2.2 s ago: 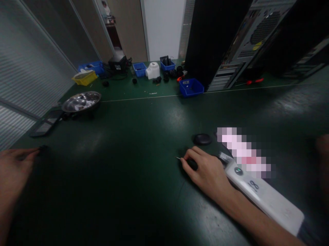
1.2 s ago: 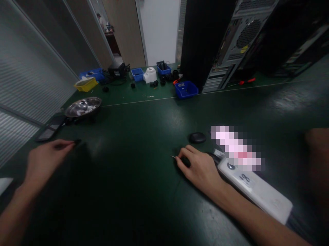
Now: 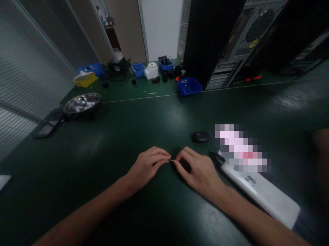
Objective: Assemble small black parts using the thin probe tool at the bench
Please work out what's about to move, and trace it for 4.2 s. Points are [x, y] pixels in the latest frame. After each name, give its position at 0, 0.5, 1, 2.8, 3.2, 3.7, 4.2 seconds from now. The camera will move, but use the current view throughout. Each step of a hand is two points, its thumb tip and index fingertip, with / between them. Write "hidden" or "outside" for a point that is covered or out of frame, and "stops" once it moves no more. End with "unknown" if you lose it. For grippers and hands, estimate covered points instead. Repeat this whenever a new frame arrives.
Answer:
thin probe screwdriver with dark green handle: [186, 166] [189, 161] stops
small black part with green circuit board: [167, 160] [163, 162] [169, 156] hidden [55, 150] stops
left hand: [167, 162]/[173, 159] [168, 162]/[177, 151] [167, 160]/[175, 156] unknown
right hand: [176, 161]/[178, 163] [180, 156]/[181, 158] [183, 155]/[185, 158] stops

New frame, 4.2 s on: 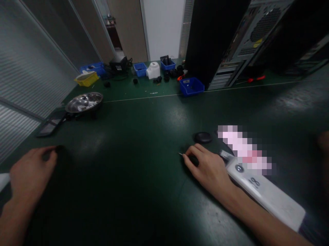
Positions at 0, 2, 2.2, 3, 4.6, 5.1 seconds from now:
thin probe screwdriver with dark green handle: [194, 161] [188, 156] [189, 156] stops
small black part with green circuit board: [57, 149] [50, 152] stops
black smartphone: [51, 124] hidden [6, 125] [78, 159] [82, 159] [105, 179]
right hand: [185, 155]/[187, 158] [182, 153]/[184, 151] [167, 162]/[166, 154] [84, 181]/[105, 140] [101, 170]/[109, 139] [118, 195]/[131, 157]

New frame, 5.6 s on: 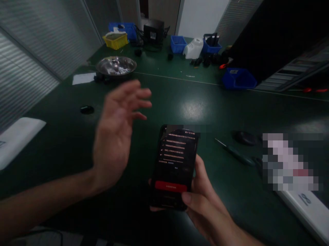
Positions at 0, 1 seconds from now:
left hand: [132, 115]/[144, 96] [157, 152]/[166, 127]
right hand: [184, 192]/[182, 149] [181, 174]/[177, 153]

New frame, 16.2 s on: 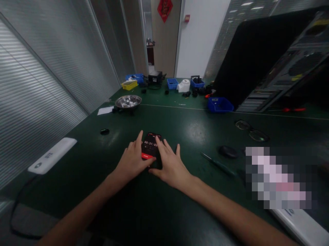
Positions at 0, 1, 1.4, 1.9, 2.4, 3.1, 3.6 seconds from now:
thin probe screwdriver with dark green handle: [220, 166] [219, 165] [213, 163] [202, 166] [208, 172] [204, 175] [205, 176]
small black part with green circuit board: [105, 132] [105, 132] [107, 133] [186, 163] [186, 164] [189, 167] [189, 165]
black smartphone: [151, 150] [113, 129] [100, 122] stops
right hand: [153, 173]/[158, 137] [216, 168]/[216, 159] [211, 164]/[208, 158] [200, 166]/[194, 164] [202, 169]/[198, 170] [198, 172]/[194, 174] [199, 171]/[196, 173]

